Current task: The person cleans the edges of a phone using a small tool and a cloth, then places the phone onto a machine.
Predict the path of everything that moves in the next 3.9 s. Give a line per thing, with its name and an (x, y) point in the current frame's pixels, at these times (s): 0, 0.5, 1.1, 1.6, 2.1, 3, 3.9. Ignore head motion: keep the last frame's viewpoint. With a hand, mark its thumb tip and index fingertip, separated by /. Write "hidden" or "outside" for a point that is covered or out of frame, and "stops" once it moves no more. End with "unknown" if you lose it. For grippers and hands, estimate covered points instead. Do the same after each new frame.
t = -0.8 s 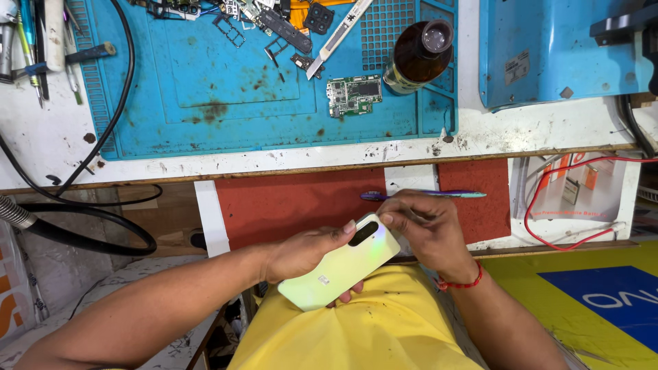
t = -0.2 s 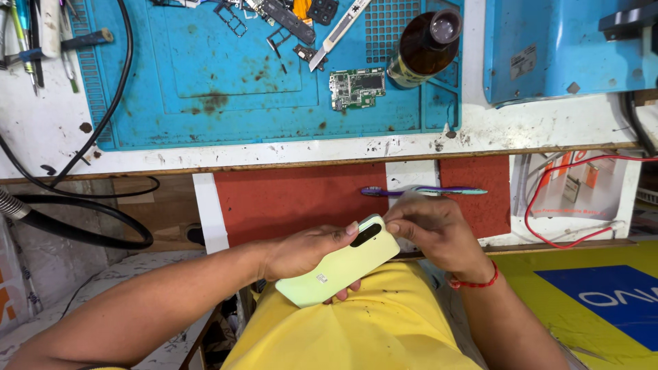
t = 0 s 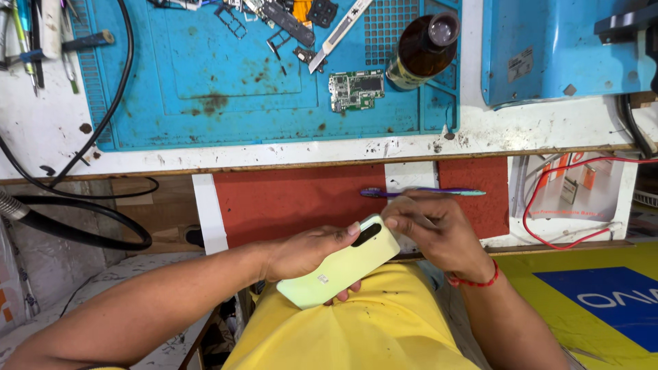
pale green smartphone: (338, 262) (339, 264) (338, 264) (339, 263) (336, 263) (335, 263) (345, 212)
small clear plastic sheet: (403, 203) (398, 206) (393, 211) (391, 213) (390, 207) (395, 214) (401, 211)
left hand: (355, 224)/(365, 270) (356, 224)/(365, 269) (357, 225)/(364, 269) (360, 224)/(365, 268) (352, 221)/(362, 267) (352, 223)/(362, 267) (305, 172)/(372, 173)
right hand: (391, 224)/(386, 223) (392, 227)/(387, 223) (387, 226)/(382, 214) (384, 225)/(379, 215) (387, 220)/(382, 215) (382, 218)/(382, 216) (390, 238)/(395, 183)

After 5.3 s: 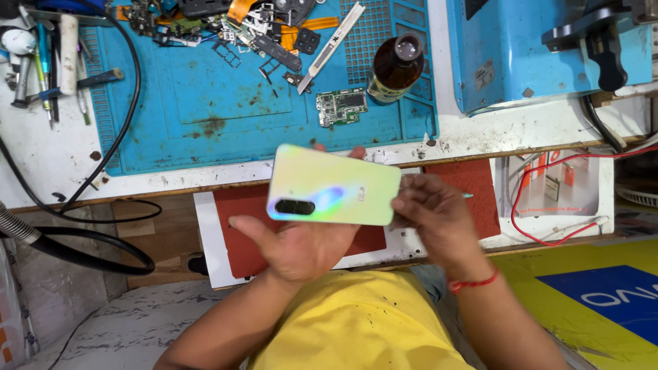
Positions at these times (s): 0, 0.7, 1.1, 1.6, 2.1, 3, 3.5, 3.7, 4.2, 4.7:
pale green smartphone: (334, 186) (368, 240) (363, 232) (375, 222) (467, 164) outside outside outside outside outside
small clear plastic sheet: (403, 209) (397, 187) (412, 198) (470, 194) (461, 195) (444, 196) stops
left hand: (231, 219)/(317, 147) (345, 214)/(394, 222) (329, 218)/(375, 215) (349, 215)/(391, 200) (440, 174)/(464, 150) (340, 221)/(345, 204) (349, 221)/(351, 205) (348, 220)/(350, 205) (346, 219)/(350, 204) (345, 212)/(346, 198)
right hand: (401, 202)/(402, 183) (413, 200)/(400, 184) (409, 215)/(410, 191) (467, 205)/(500, 178) (479, 226)/(477, 164) outside outside outside outside (635, 32)/outside

